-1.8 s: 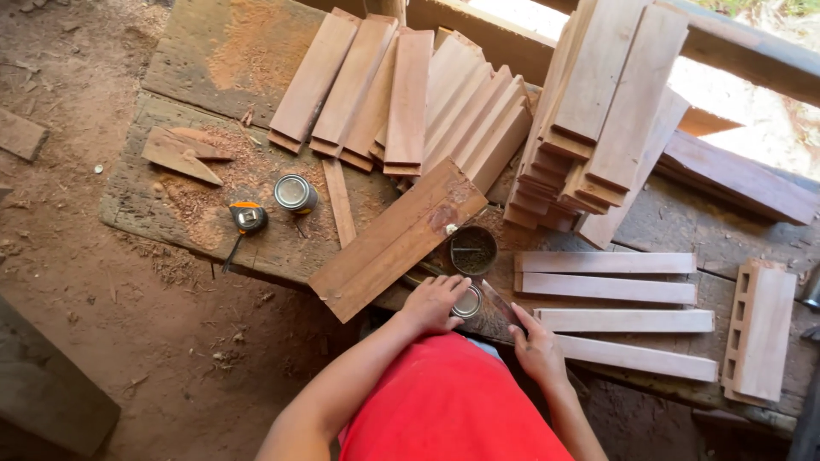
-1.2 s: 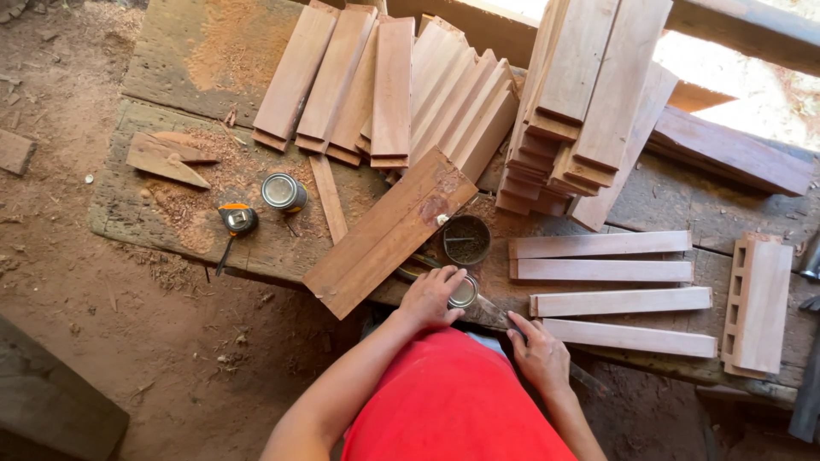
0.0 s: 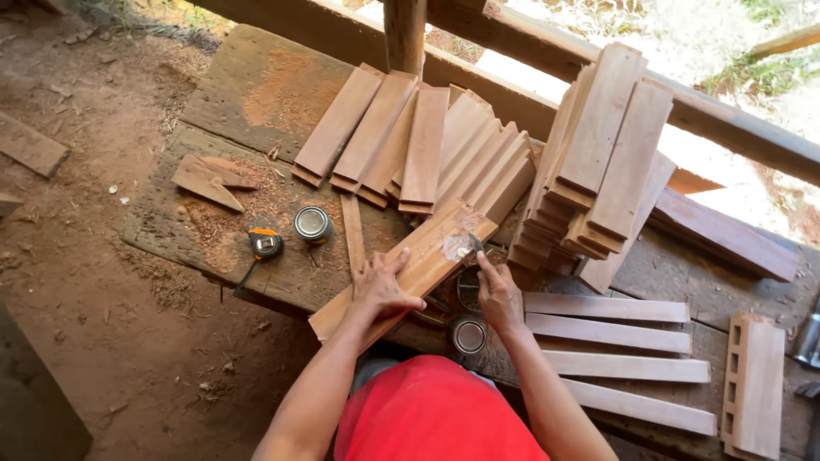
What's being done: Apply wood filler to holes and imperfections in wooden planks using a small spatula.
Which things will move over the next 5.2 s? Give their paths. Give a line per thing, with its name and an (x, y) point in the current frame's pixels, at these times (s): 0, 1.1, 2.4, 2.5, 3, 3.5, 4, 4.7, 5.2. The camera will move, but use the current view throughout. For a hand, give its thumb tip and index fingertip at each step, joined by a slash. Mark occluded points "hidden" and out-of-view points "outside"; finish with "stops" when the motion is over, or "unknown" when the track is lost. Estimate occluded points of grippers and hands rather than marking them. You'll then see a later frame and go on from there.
long metal spatula blade: (479, 251) (478, 245) (504, 359) (501, 360) (501, 359) (509, 360) (519, 356) (528, 345) (521, 342)
round metal can lid: (469, 337) (469, 337) (469, 337) (469, 337) (471, 332) (473, 327) (372, 239) (320, 239) (316, 225)
wide wooden plank with filler patch: (407, 273) (403, 273) (422, 258) stops
left hand: (419, 309)/(406, 249) (416, 305)/(403, 249) (466, 354)/(481, 319) (466, 353)/(486, 320) (464, 350)/(483, 329) (467, 348)/(486, 320) (359, 229)/(376, 233) (302, 236)/(323, 239) (274, 226)/(302, 237)
right hand: (480, 274)/(478, 253) (486, 275)/(482, 252) (512, 375)/(512, 360) (511, 373)/(513, 360) (509, 373)/(511, 361) (510, 373)/(514, 358) (521, 371)/(527, 356) (530, 359)/(536, 348) (523, 357)/(528, 342)

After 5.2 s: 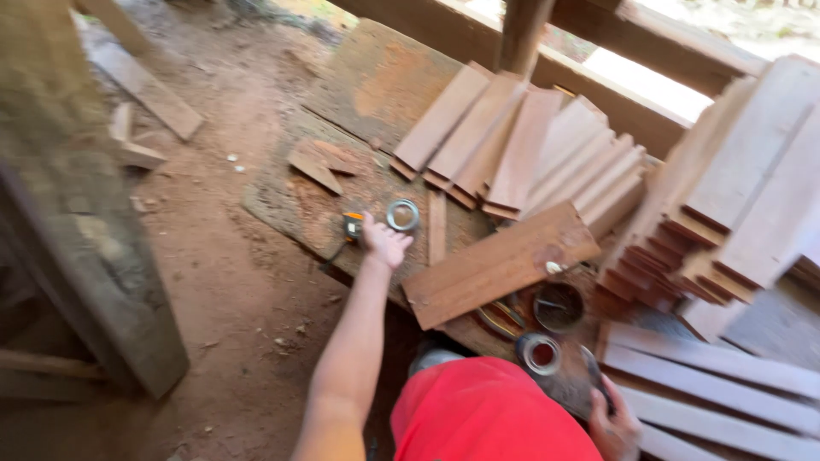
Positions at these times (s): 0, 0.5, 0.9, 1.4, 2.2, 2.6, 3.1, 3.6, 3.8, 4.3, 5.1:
long metal spatula blade: (596, 375) (588, 378) (623, 394) (661, 417) (551, 353) (554, 353) (667, 428) (545, 350) (545, 353) (562, 359) (538, 350)
wood filler can with blue label: (538, 353) (536, 353) (538, 351) (531, 333) (521, 317) (524, 322) (521, 318) (514, 315) (515, 314) (512, 317) (517, 326)
left hand: (362, 210)/(385, 224) (523, 369)/(537, 326) (541, 370)/(540, 329) (534, 349)/(537, 314) (532, 330)/(509, 299) (534, 328)/(510, 299) (529, 337)/(532, 319) (525, 323)/(504, 305) (523, 319)/(500, 300) (522, 322)/(501, 304) (519, 338)/(521, 330)
right hand: (596, 392)/(605, 378) (588, 391)/(599, 370) (629, 410)/(639, 386) (575, 367)/(572, 343) (559, 373)/(560, 356) (564, 374)/(563, 353) (568, 365)/(568, 338) (547, 370)/(548, 349) (543, 375)/(546, 351) (559, 374)/(561, 342) (545, 363)/(541, 346)

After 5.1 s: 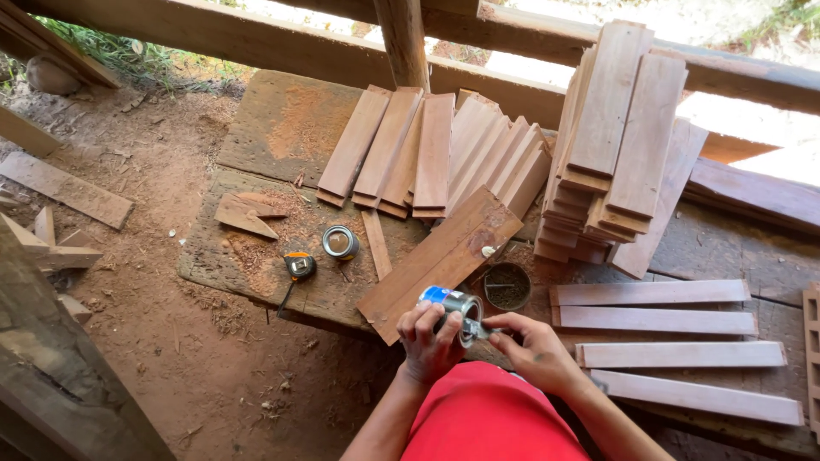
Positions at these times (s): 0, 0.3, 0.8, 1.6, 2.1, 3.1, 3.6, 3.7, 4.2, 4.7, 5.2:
long metal spatula blade: (484, 332) (495, 340) (506, 330) (498, 318) (519, 333) (508, 336) (510, 340) (505, 337) (509, 323) (506, 307) (552, 299)
wood filler can with blue label: (452, 314) (450, 311) (453, 309) (463, 312) (463, 314) (470, 322) (463, 314) (464, 315) (464, 313) (335, 292) (338, 282)
left hand: (461, 325)/(456, 317) (461, 313)/(437, 301) (470, 314)/(441, 299) (474, 322)/(444, 292) (474, 326)/(436, 295) (482, 332)/(464, 310) (477, 324)/(438, 301) (478, 325)/(440, 300) (481, 329)/(438, 296) (350, 288)/(312, 291) (355, 276)/(307, 272)
right hand: (492, 342)/(486, 327) (498, 356)/(493, 334) (509, 344)/(503, 317) (523, 335)/(509, 317) (521, 345)/(514, 318) (502, 343)/(496, 326) (515, 356)/(509, 335) (518, 351)/(508, 335) (523, 339)/(513, 318) (518, 329)/(507, 311) (558, 325)/(555, 303)

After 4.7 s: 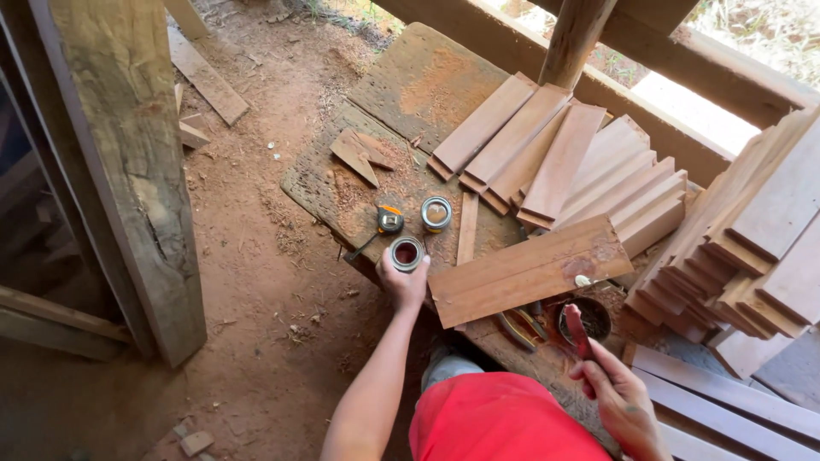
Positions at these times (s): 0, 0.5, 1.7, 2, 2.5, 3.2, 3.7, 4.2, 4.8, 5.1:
long metal spatula blade: (580, 339) (629, 351) (624, 344) (622, 342) (621, 347) (634, 362) (612, 321) (596, 303) (590, 311) (609, 290)
round metal can lid: (436, 211) (436, 211) (412, 238) (412, 240) (415, 240) (397, 245) stops
wide wooden plank with filler patch: (529, 271) (529, 271) (529, 271) (529, 271) (529, 271) (545, 270) (532, 312) (522, 309) (514, 306) (512, 306)
left hand: (426, 257)/(390, 246) (434, 248)/(394, 226) (425, 247)/(402, 232) (425, 251)/(408, 234) (443, 243)/(408, 218) (511, 325)/(509, 250) (513, 354)/(504, 298) (511, 350)/(499, 296) (506, 345)/(498, 294) (507, 341)/(500, 295)
right hand: (587, 366)/(579, 344) (627, 379)/(630, 356) (624, 372)/(624, 350) (621, 370)/(622, 349) (619, 372)/(621, 350) (629, 385)/(639, 358) (618, 354)/(622, 328) (599, 331)/(604, 310) (600, 343)/(599, 322) (610, 316)/(614, 295)

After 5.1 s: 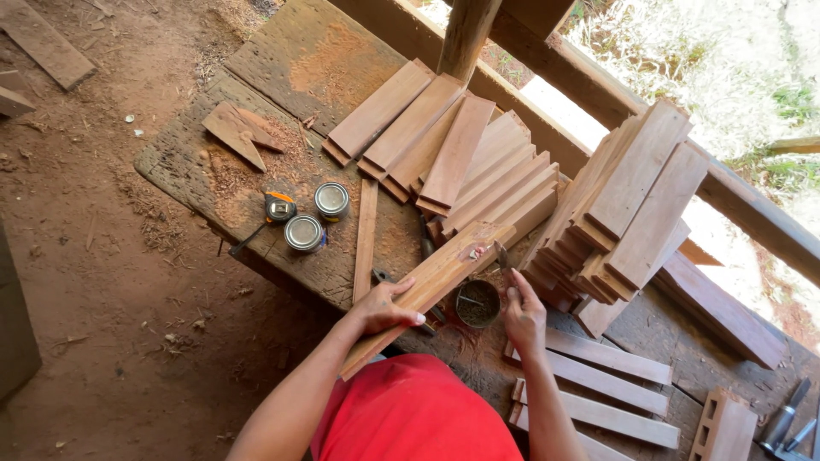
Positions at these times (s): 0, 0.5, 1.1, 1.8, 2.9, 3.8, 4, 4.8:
long metal spatula blade: (507, 266) (493, 278) (488, 285) (496, 268) (496, 260) (486, 278) (509, 274) (495, 301)
left hand: (420, 322)/(412, 278) (421, 327)/(410, 279) (419, 325)/(410, 278) (417, 319)/(411, 279) (417, 321)/(410, 279) (419, 322)/(411, 280) (422, 338)/(410, 282) (420, 346)/(413, 287)
right hand: (509, 290)/(511, 271) (497, 302)/(496, 282) (497, 312)/(495, 291) (496, 292)/(501, 271) (501, 280)/(506, 258) (494, 303)/(496, 283) (521, 296)/(521, 278) (501, 317)/(504, 302)

